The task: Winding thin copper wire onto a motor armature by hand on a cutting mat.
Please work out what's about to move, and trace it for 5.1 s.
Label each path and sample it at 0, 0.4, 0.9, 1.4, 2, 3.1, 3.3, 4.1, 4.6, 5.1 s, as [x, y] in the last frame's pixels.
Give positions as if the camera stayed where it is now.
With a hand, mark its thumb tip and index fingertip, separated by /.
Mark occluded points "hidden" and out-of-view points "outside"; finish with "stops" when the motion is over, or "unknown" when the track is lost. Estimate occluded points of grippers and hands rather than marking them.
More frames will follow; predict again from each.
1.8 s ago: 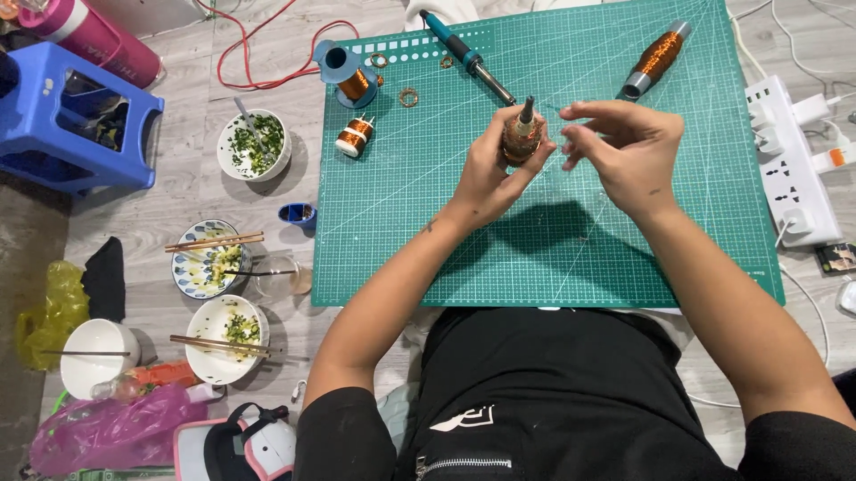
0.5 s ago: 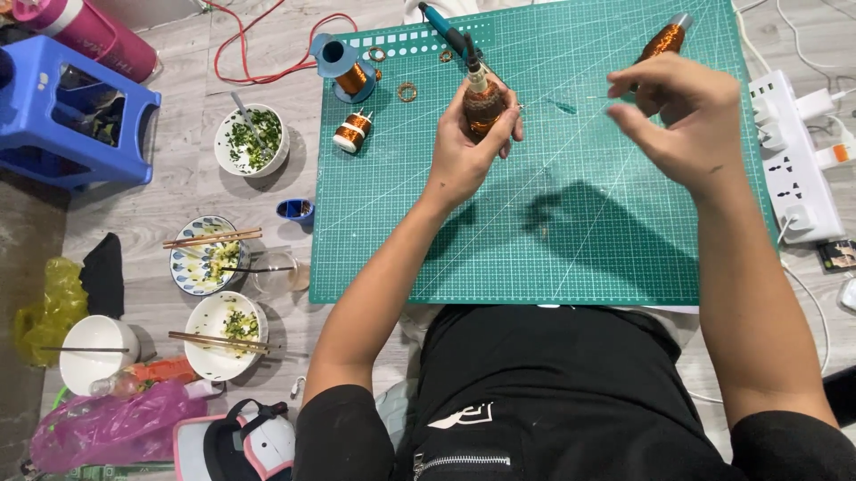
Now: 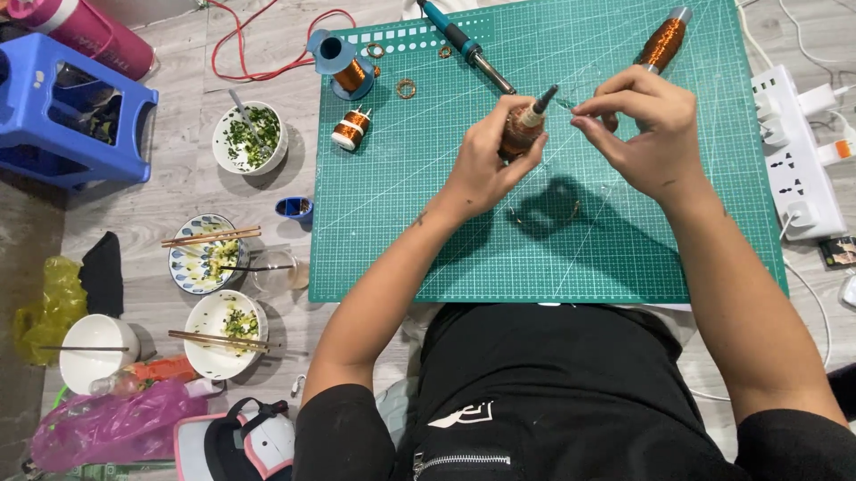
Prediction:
copper-wound motor armature with black shaft: [522, 130] [511, 117] [519, 121] [520, 125] [516, 126] [439, 161] [420, 186] [513, 178] [522, 172] [510, 151]
thin copper wire strand: [575, 167] [559, 129] [563, 150] [579, 183] [567, 147] [521, 189] [522, 195] [543, 272] [571, 265] [563, 237]
left hand: [546, 140]/[542, 107] [540, 129]/[543, 101] [547, 131]/[545, 112] [550, 137]/[547, 117] [544, 137]/[544, 127] [462, 190]/[457, 177] [443, 214]/[439, 201] [546, 198]/[543, 184] [559, 183]/[553, 167] [545, 157]/[535, 141]
right hand: [574, 119]/[581, 110] [561, 132]/[576, 108] [561, 134]/[592, 107] [570, 156]/[573, 126] [595, 116]/[571, 82] [591, 199]/[617, 212] [588, 195]/[607, 203] [560, 217]/[560, 197] [532, 211]/[546, 189] [534, 184]/[533, 177]

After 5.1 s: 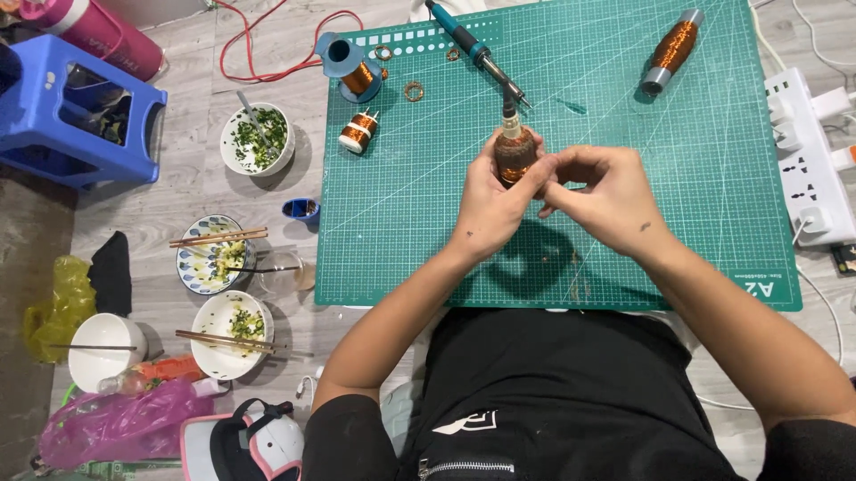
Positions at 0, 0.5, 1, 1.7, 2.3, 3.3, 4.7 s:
copper-wound motor armature with black shaft: [515, 155] [527, 117] [531, 135] [526, 137] [537, 135] [531, 134] [511, 123]
thin copper wire strand: [568, 240] [566, 145] [555, 140] [566, 157] [583, 136] [576, 130] [568, 130]
left hand: [550, 160]/[540, 144] [562, 122]/[550, 107] [552, 156]/[555, 132] [552, 160]/[553, 115] [558, 144]/[561, 105] [559, 147]/[551, 107] [544, 129]/[530, 97]
right hand: [539, 187]/[538, 180] [578, 133]/[576, 132] [557, 133]/[560, 135] [566, 161]/[575, 154] [588, 136]/[591, 131] [579, 129]/[581, 126] [577, 133]/[573, 126]

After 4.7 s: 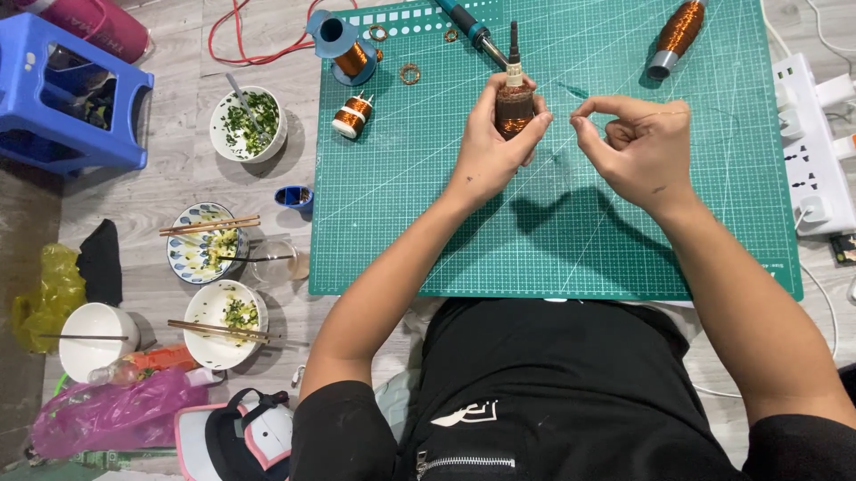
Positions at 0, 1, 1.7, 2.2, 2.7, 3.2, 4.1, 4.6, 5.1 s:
copper-wound motor armature with black shaft: [514, 111] [512, 109] [500, 104] [501, 107] [485, 98] [511, 118] [539, 117] [551, 123] [556, 104]
thin copper wire strand: [572, 119] [586, 103] [605, 97] [599, 103] [595, 94] [541, 124] [575, 101] [575, 101] [557, 139]
left hand: [548, 118]/[534, 83] [521, 123]/[535, 79] [535, 113]/[528, 81] [536, 116]/[528, 85] [521, 104]/[514, 78] [546, 124]/[541, 96] [537, 116]/[552, 83] [549, 139]/[556, 87] [560, 127]/[543, 76]
right hand: [581, 122]/[578, 115] [595, 107]/[591, 101] [629, 95]/[632, 85] [638, 109]/[624, 89] [662, 144]/[650, 133] [549, 138]/[548, 110] [584, 98]/[579, 95] [584, 94]/[569, 91] [564, 131]/[560, 146]

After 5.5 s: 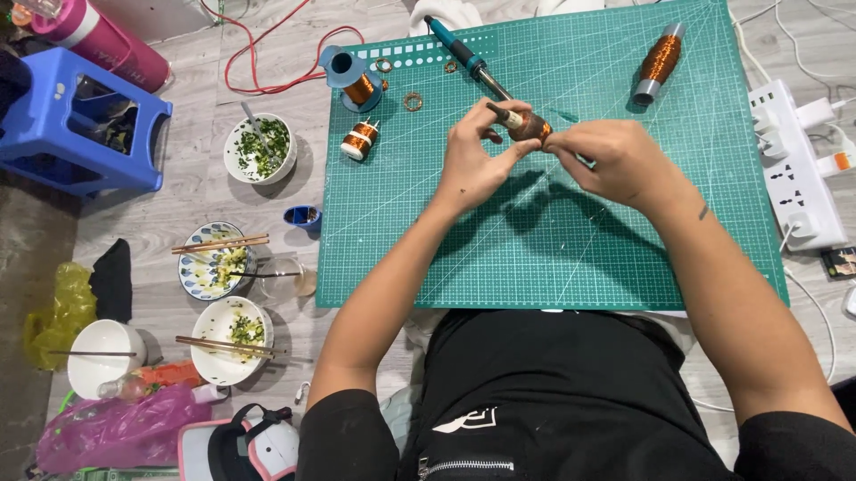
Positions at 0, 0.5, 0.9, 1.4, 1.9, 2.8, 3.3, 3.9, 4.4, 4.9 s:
copper-wound motor armature with black shaft: [528, 128] [540, 153] [535, 122] [522, 114] [530, 126] [497, 124] [505, 130] [517, 134] [520, 128] [520, 122]
thin copper wire strand: [550, 150] [605, 212] [545, 185] [546, 160] [555, 121] [540, 137] [535, 131] [544, 141] [546, 134] [550, 134]
left hand: [542, 143]/[531, 110] [537, 175]/[541, 130] [520, 129]/[524, 95] [536, 125]/[519, 89] [527, 112]/[540, 99] [518, 130]/[511, 106] [528, 143]/[525, 121] [539, 147]/[534, 121] [529, 127]/[537, 109] [539, 133]/[533, 115]
right hand: [557, 143]/[547, 144] [572, 126]/[558, 133] [547, 156]/[549, 157] [556, 145]/[549, 154] [566, 117]/[557, 126] [589, 138]/[575, 127] [548, 140]/[547, 125] [557, 138]/[548, 134] stops

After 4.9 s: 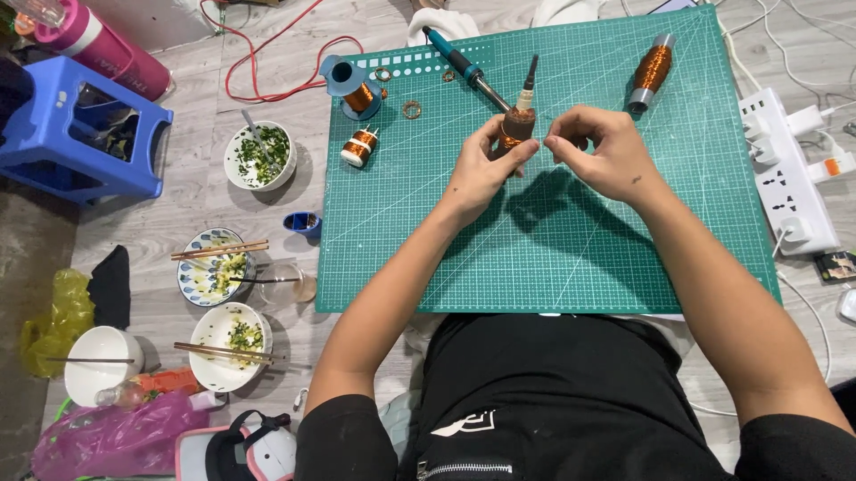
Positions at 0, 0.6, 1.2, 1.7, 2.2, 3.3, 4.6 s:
copper-wound motor armature with black shaft: [516, 131] [519, 136] [501, 129] [499, 133] [494, 136] [507, 147] [501, 140]
thin copper wire strand: [546, 143] [544, 144] [536, 162] [546, 135] [541, 145] [550, 160] [551, 142]
left hand: [536, 142]/[529, 123] [540, 146]/[538, 133] [523, 130]/[523, 121] [520, 135]/[520, 121] [515, 137]/[515, 127] [533, 157]/[532, 155] [524, 145]/[523, 146]
right hand: [552, 142]/[547, 140] [553, 145]/[545, 141] [543, 179]/[548, 162] [581, 115]/[574, 140] [548, 155]/[541, 122] [571, 146]/[568, 150] [574, 119]/[566, 145]

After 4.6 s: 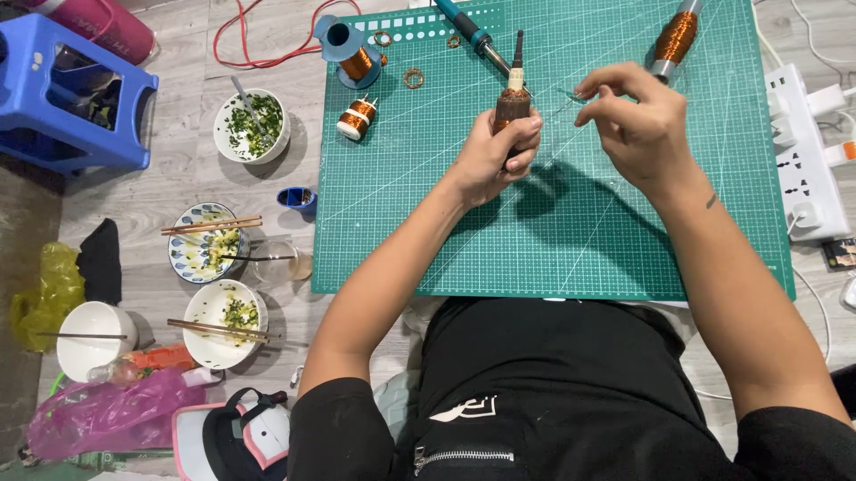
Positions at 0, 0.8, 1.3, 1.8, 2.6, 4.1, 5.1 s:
thin copper wire strand: [567, 118] [569, 107] [579, 113] [564, 124] [596, 122] [590, 108] [573, 107]
right hand: [593, 92]/[583, 122] [603, 103]/[585, 98] [591, 115]/[576, 77] [574, 127]/[574, 128] [666, 70]/[652, 80] [582, 112]/[625, 84] [579, 119]/[617, 103]

